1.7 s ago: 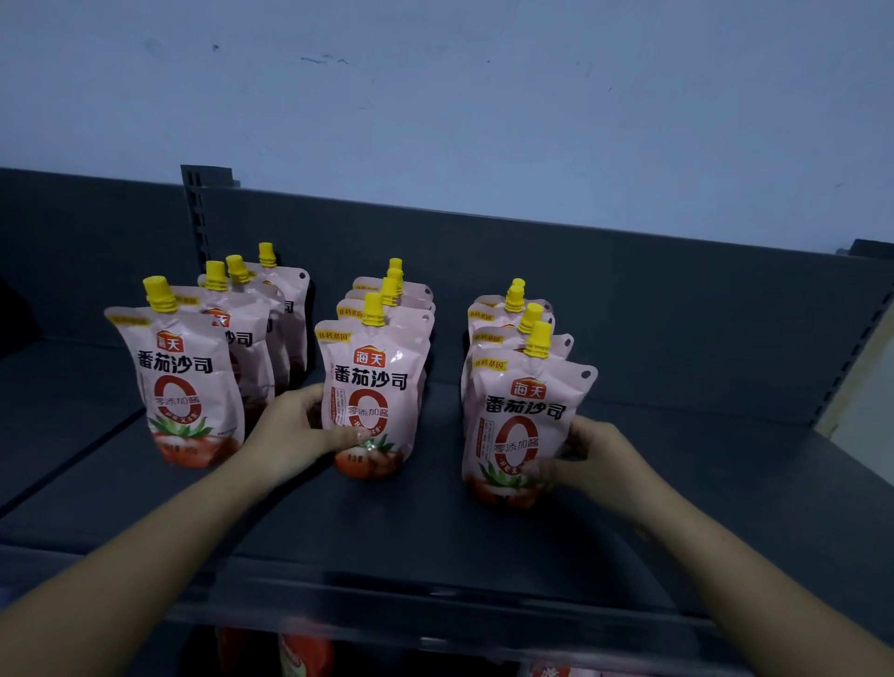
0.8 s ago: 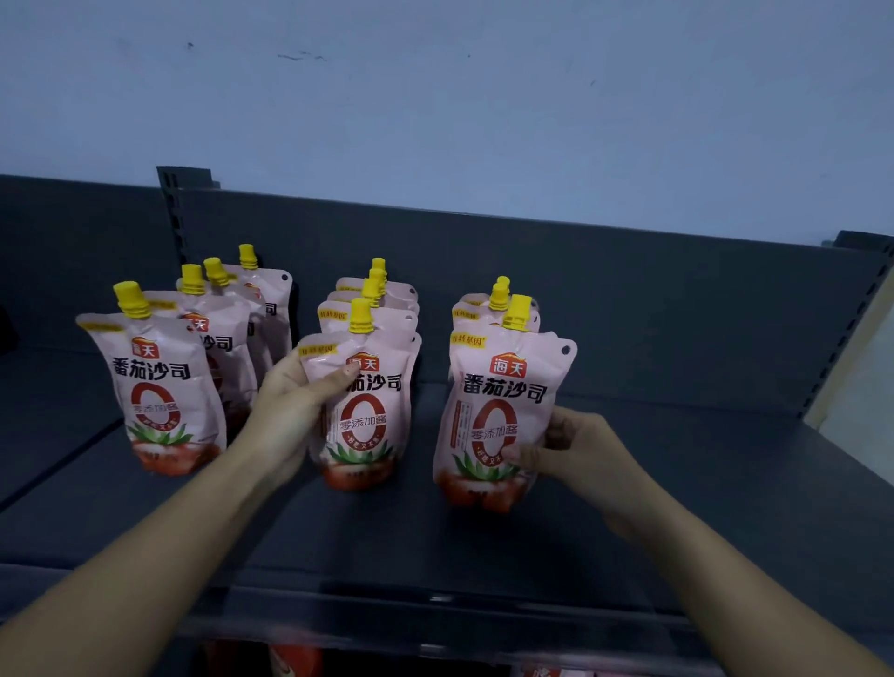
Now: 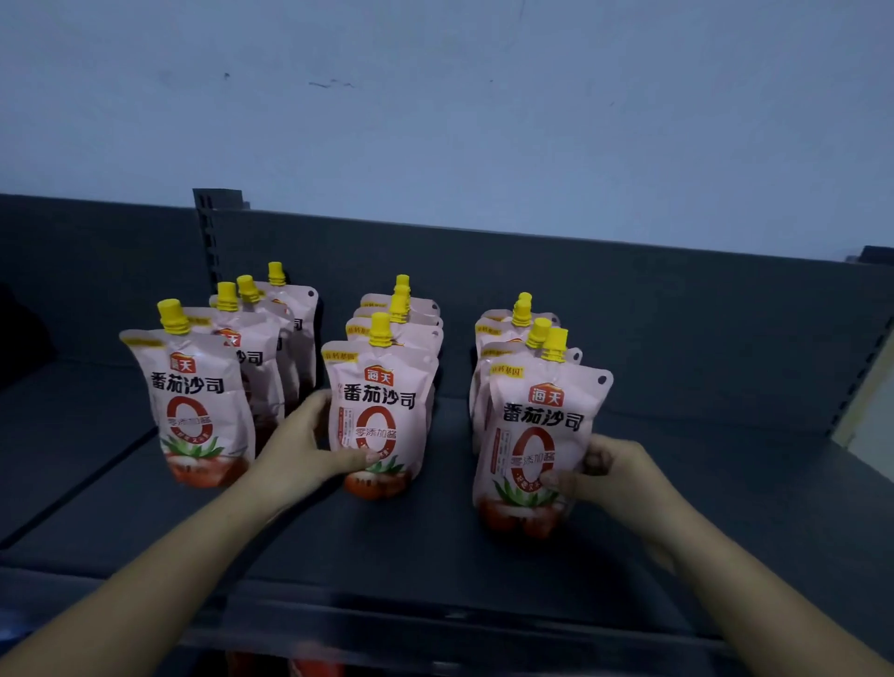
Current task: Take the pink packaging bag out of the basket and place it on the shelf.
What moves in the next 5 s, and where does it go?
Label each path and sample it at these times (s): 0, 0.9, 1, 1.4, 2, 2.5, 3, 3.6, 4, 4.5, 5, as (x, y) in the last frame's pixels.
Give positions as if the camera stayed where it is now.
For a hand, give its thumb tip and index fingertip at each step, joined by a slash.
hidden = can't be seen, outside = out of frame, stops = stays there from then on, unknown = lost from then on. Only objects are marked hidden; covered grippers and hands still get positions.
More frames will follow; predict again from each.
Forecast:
pink ketchup pouch: (536, 440) (588, 391) (582, 383) (580, 392) (540, 444) (528, 426) (535, 433) (525, 500) hidden hidden hidden
left hand: (378, 455)/(362, 395) (557, 472)/(570, 377) (538, 461)/(556, 367) (543, 489)/(527, 355) (523, 486)/(530, 417) (508, 449)/(504, 409) (506, 484)/(490, 449) outside unknown
right hand: (541, 486)/(534, 455) (576, 492)/(586, 374) (582, 473)/(585, 372) (606, 481)/(593, 390) (539, 518)/(556, 408) (530, 487)/(538, 441) (560, 500)/(585, 484) outside unknown

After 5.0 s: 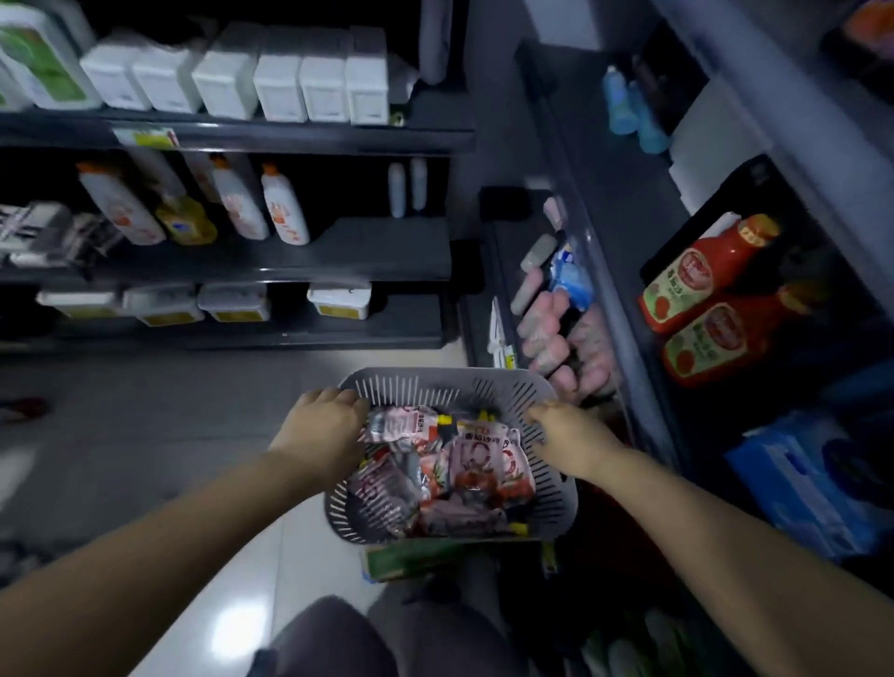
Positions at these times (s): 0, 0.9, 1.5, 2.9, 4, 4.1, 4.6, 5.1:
pink ketchup pouch: (402, 426) (409, 423) (413, 424) (420, 382) hidden hidden hidden hidden
pink ketchup pouch: (478, 456) (475, 460) (462, 458) (507, 402) hidden hidden hidden hidden
left hand: (373, 429)/(367, 410) (387, 443)/(386, 405) (396, 428)/(395, 407) (432, 385)/(439, 379) unknown
right hand: (536, 440)/(530, 423) (481, 459)/(501, 457) (456, 450)/(460, 463) (501, 392)/(489, 380) unknown

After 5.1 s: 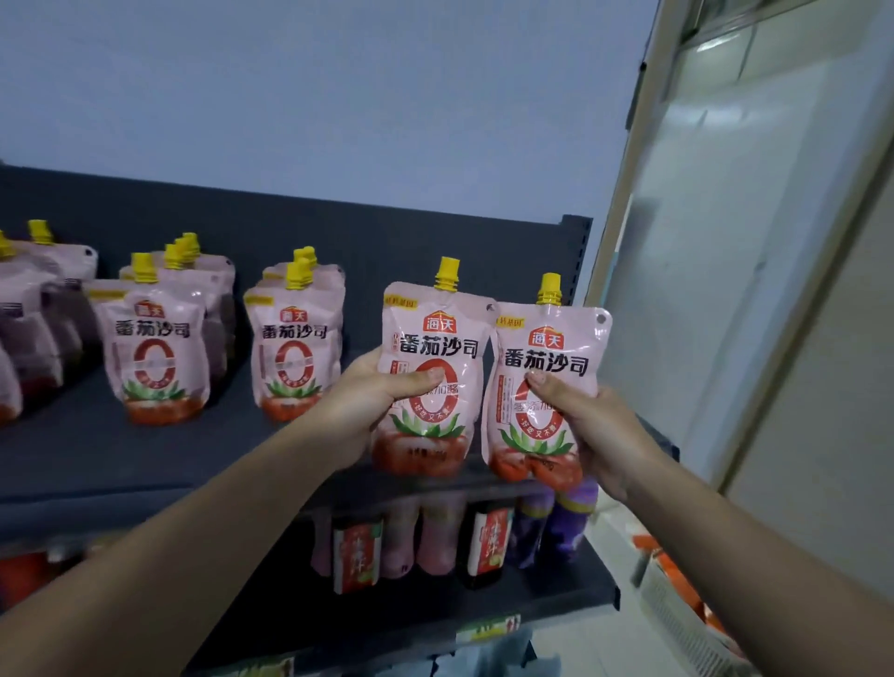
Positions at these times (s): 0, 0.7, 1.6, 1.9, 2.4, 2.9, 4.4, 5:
pink ketchup pouch: (430, 378) (403, 336) (387, 328) stops
pink ketchup pouch: (539, 395) (526, 314) (513, 307) (516, 309) (530, 286) (530, 320) (548, 287) (508, 306)
left hand: (441, 377)/(443, 356) (426, 325)/(424, 311) (417, 346)/(386, 321) (411, 327)/(395, 312) (512, 321)/(505, 283) (506, 322)/(512, 327) (532, 333)/(527, 296) (488, 348)/(475, 332)
right hand: (529, 381)/(516, 374) (513, 320)/(510, 318) (504, 349)/(503, 328) (505, 346)/(503, 329) (517, 316)/(522, 270) (534, 324)/(513, 324) (545, 354)/(542, 295) (505, 346)/(503, 322)

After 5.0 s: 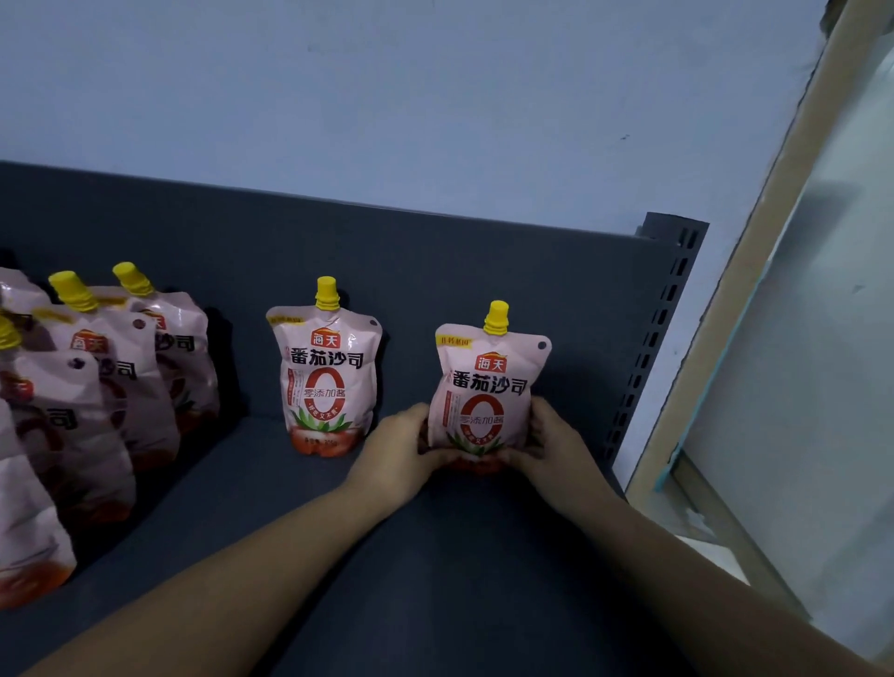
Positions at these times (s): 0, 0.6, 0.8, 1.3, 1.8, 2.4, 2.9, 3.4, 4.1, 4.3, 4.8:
left hand: (459, 454)/(448, 416) (429, 485)/(417, 429) (330, 527)/(343, 478) unknown
right hand: (495, 450)/(497, 407) (539, 453)/(552, 416) (477, 487)/(458, 478) unknown

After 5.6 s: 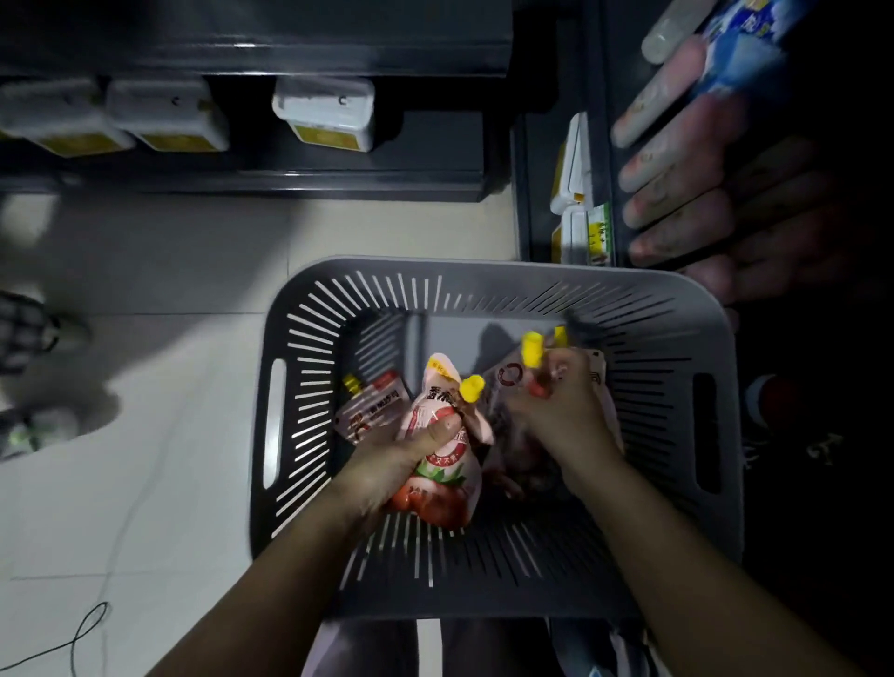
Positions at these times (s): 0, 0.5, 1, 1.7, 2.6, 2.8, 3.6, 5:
pink ketchup pouch: (440, 447) (405, 440) (409, 437) hidden hidden hidden hidden hidden
pink ketchup pouch: (520, 433) (490, 391) (503, 422) hidden hidden hidden hidden hidden
left hand: (459, 425)/(454, 427) (418, 426)/(416, 432) (422, 449)/(424, 426) unknown
right hand: (502, 383)/(532, 353) (479, 414)/(515, 380) (485, 433)/(489, 407) unknown

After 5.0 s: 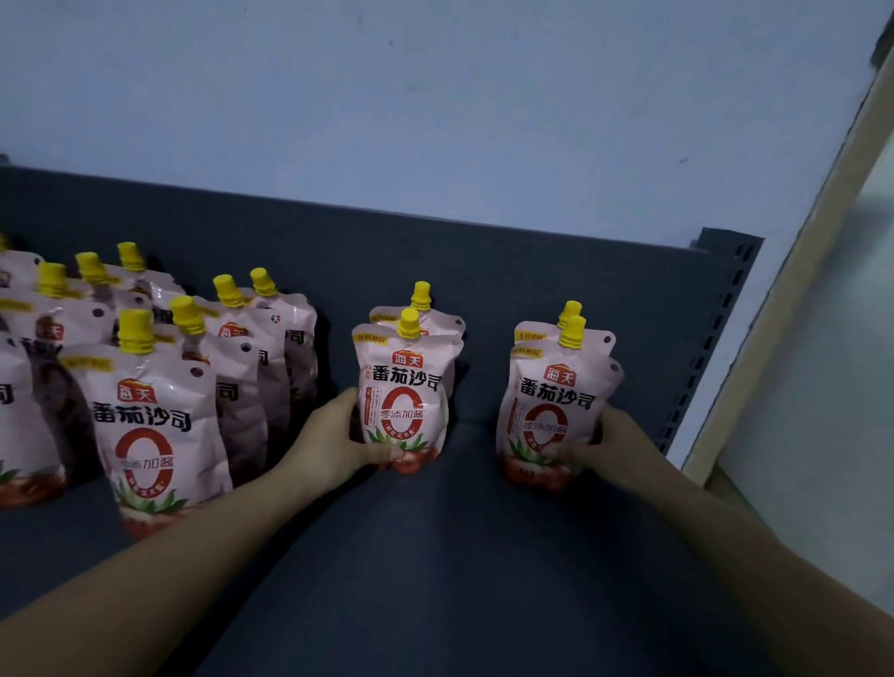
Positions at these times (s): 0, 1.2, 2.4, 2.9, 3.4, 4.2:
pink ketchup pouch: (404, 398) (406, 399) (395, 424) hidden hidden hidden
left hand: (401, 455)/(388, 400) (394, 446)/(394, 401) (209, 586)/(210, 547) unknown
right hand: (541, 454)/(547, 417) (417, 408)/(422, 382) (339, 583)/(316, 583) outside unknown

